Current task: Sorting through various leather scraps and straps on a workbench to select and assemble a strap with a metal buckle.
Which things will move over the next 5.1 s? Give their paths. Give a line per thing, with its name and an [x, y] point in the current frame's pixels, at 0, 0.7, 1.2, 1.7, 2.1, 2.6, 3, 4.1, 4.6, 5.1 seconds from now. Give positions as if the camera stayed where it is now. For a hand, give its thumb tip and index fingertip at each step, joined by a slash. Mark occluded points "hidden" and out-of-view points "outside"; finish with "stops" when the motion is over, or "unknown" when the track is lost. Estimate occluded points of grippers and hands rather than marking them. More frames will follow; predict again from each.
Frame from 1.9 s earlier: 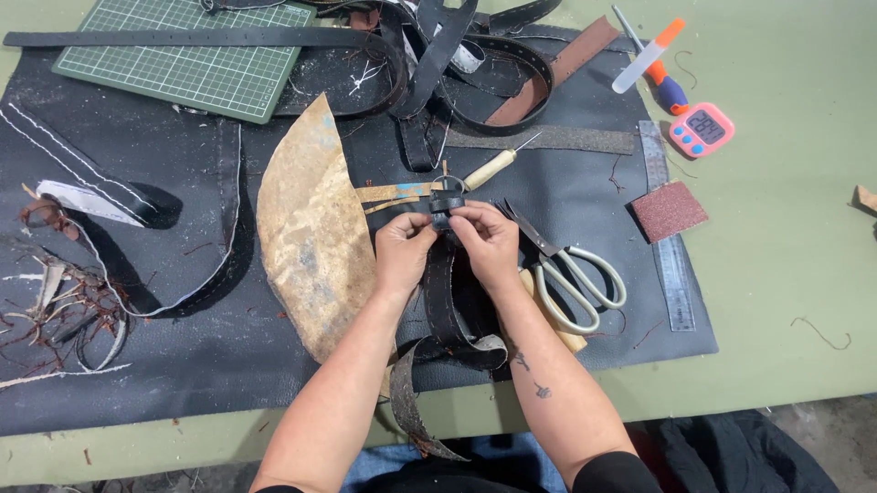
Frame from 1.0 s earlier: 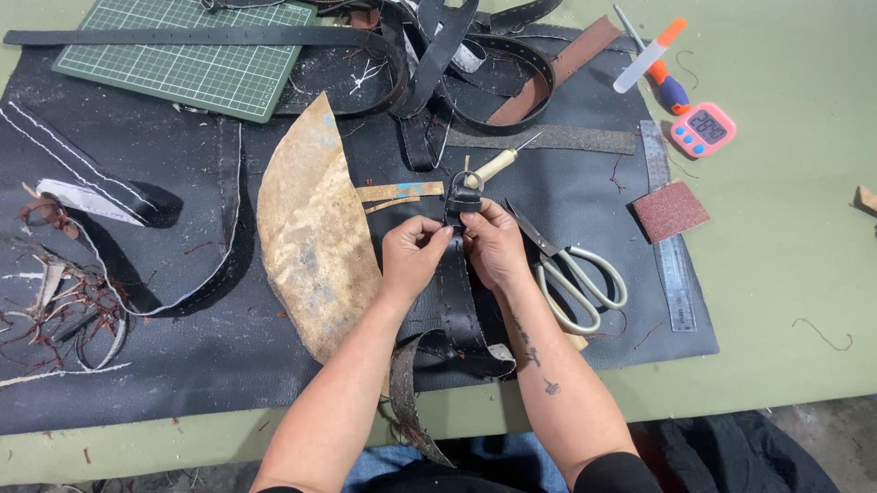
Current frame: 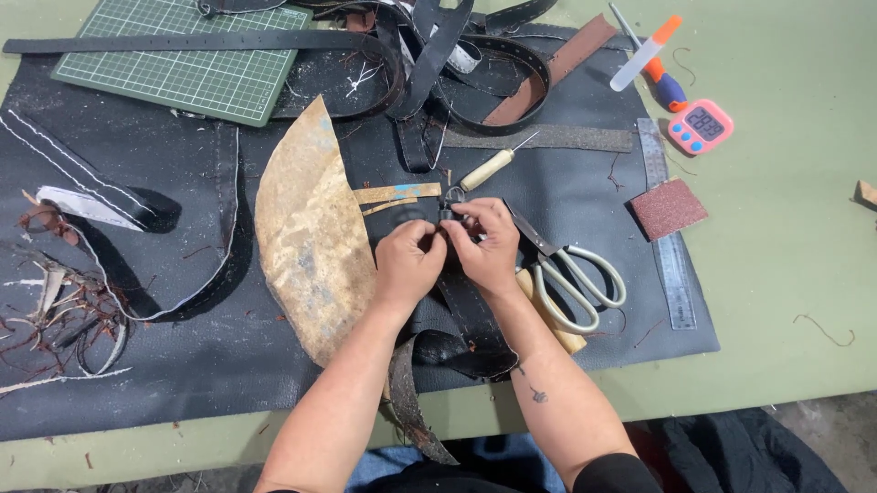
black leather belt with metal buckle: [469, 312] [430, 304] [441, 307] [457, 302] [453, 302] [454, 310] [447, 310] hidden [111, 467] [394, 304]
left hand: [439, 234]/[439, 233] [441, 221]/[439, 222] [444, 219]/[440, 214] [439, 217]/[436, 216] [441, 217]/[441, 214] stops
right hand: [447, 218]/[455, 205] [449, 217]/[452, 212] [455, 221]/[459, 222] [460, 214]/[466, 222] [457, 213]/[464, 219] [454, 215]/[459, 223] [449, 218]/[446, 219] [489, 195]/[486, 193] [453, 239]/[451, 238] [448, 291]/[452, 267]

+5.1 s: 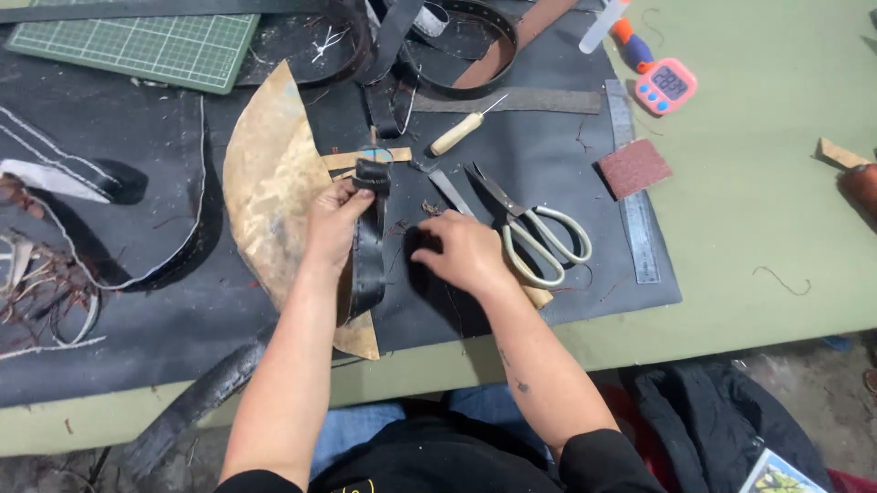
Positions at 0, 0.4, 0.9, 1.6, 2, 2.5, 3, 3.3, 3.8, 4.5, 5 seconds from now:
black leather belt with metal buckle: [367, 267] [366, 269] [370, 269] [348, 279] [337, 278] [353, 276] [376, 285] [351, 282] [351, 279] [344, 284] [345, 285]
length of brown thread: [433, 212] [376, 208] [368, 211] [378, 199] [439, 216] [373, 193] [316, 203] [330, 201] [359, 212] [454, 210] [620, 207]
left hand: [374, 193]/[367, 189] [377, 189]/[372, 183] [377, 188]/[371, 183] [384, 218]/[383, 208] [346, 194]/[349, 181] [359, 200]/[368, 182] [385, 223]/[386, 213] [370, 214]/[374, 204] [361, 207]/[364, 201] [382, 218]/[378, 213] [375, 205]/[367, 205]
right hand: [419, 251]/[423, 229] [404, 246]/[410, 231] [418, 216]/[418, 216] [443, 175]/[437, 182] [523, 159]/[510, 173] [455, 170]/[449, 171] [420, 149]/[412, 153] [447, 137]/[435, 143] [480, 167]/[467, 149] [549, 145]/[547, 106] [671, 182]/[658, 186]

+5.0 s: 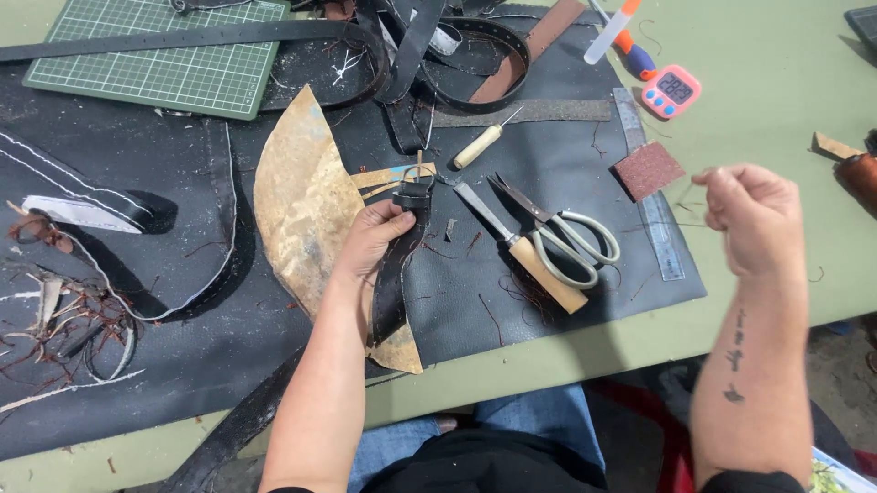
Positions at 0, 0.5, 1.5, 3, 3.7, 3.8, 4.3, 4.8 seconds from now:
black leather belt with metal buckle: [388, 299] [397, 294] [395, 287] [390, 274] [395, 269] [391, 269] [411, 275] [437, 237]
length of brown thread: [682, 203] [617, 198] [447, 132] [577, 197] [633, 213] [667, 209] hidden hidden
left hand: [413, 218]/[406, 219] [406, 216]/[416, 202] [387, 206]/[398, 193] [374, 189]/[374, 194] [373, 187]/[370, 193] [369, 188]/[366, 193] [407, 203]/[401, 211] [428, 197]/[421, 192]
right hand: [709, 178]/[696, 183] [618, 185]/[617, 196] [472, 82]/[460, 94] [597, 190]/[593, 191] [654, 183]/[666, 178] [693, 184]/[707, 187] [652, 224]/[657, 196] [284, 331]/[262, 325]

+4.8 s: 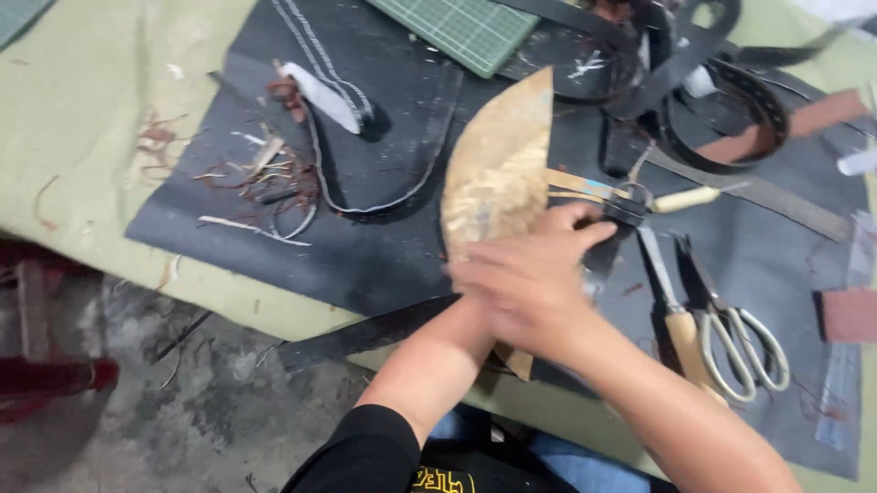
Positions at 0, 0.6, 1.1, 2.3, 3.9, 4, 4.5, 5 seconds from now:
black leather belt with metal buckle: [600, 267] [591, 287] [591, 289] [594, 302] [569, 282] [569, 283] [567, 283] [550, 283]
black strap with white stitching: [367, 210] [367, 210] [413, 196] hidden [409, 193] stops
tangled bundle of brown thread: hidden [304, 191] [323, 169] [416, 117] stops
left hand: [619, 227]/[605, 217] [613, 223]/[609, 225] [618, 229]/[612, 229] [621, 249]/[613, 244] [590, 216]/[584, 220] [589, 215]/[583, 219] [588, 216]/[579, 221] [574, 217]/[568, 223]
right hand: [464, 284]/[452, 269] [286, 219]/[278, 219] [328, 156]/[312, 139] [334, 145]/[344, 109] unknown

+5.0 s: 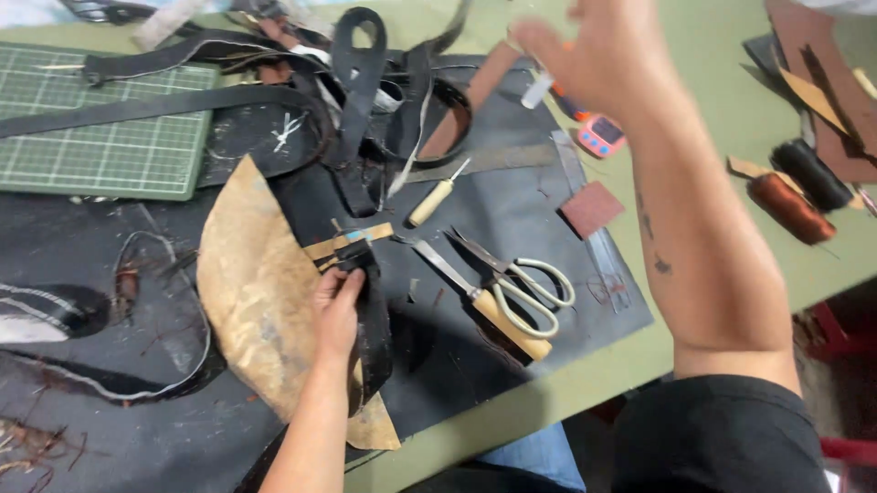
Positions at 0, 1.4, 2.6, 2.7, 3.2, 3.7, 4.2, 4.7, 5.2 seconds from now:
left hand: [358, 272]/[354, 282] [369, 266]/[365, 277] [359, 272]/[351, 279] [358, 271]/[350, 279] [362, 271]/[354, 280] [365, 269]/[356, 277] [383, 273]/[377, 279] [403, 285]/[389, 265] [400, 283]/[389, 270]
right hand: [525, 59]/[534, 15] [453, 327]/[448, 320] [458, 348]/[454, 351] [458, 349]/[455, 352] [455, 349]/[452, 352] [435, 321]/[430, 321] [389, 267]/[389, 259] [402, 262]/[406, 259] [398, 263]/[404, 262]

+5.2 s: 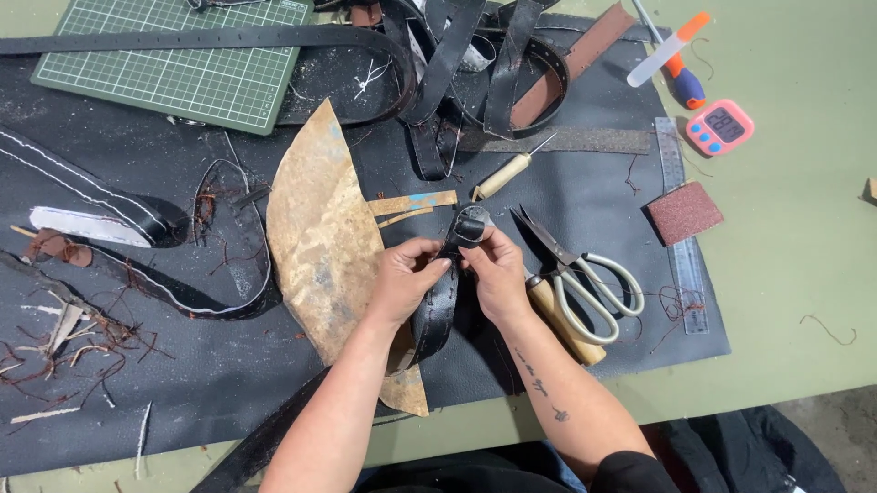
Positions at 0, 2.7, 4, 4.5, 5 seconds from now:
black leather belt with metal buckle: [434, 322] [429, 313] [359, 309] [378, 325] [317, 320]
copper-brown thread spool: hidden [865, 281] [358, 247] [386, 273] [285, 274]
left hand: [456, 261]/[447, 245] [431, 245]/[430, 235] [324, 227]/[336, 198] [344, 246]/[340, 212] [235, 255]/[231, 241]
right hand: [458, 240]/[464, 240] outside/[854, 226] [441, 273]/[438, 289] [417, 330]/[406, 307] [449, 303]/[439, 321]

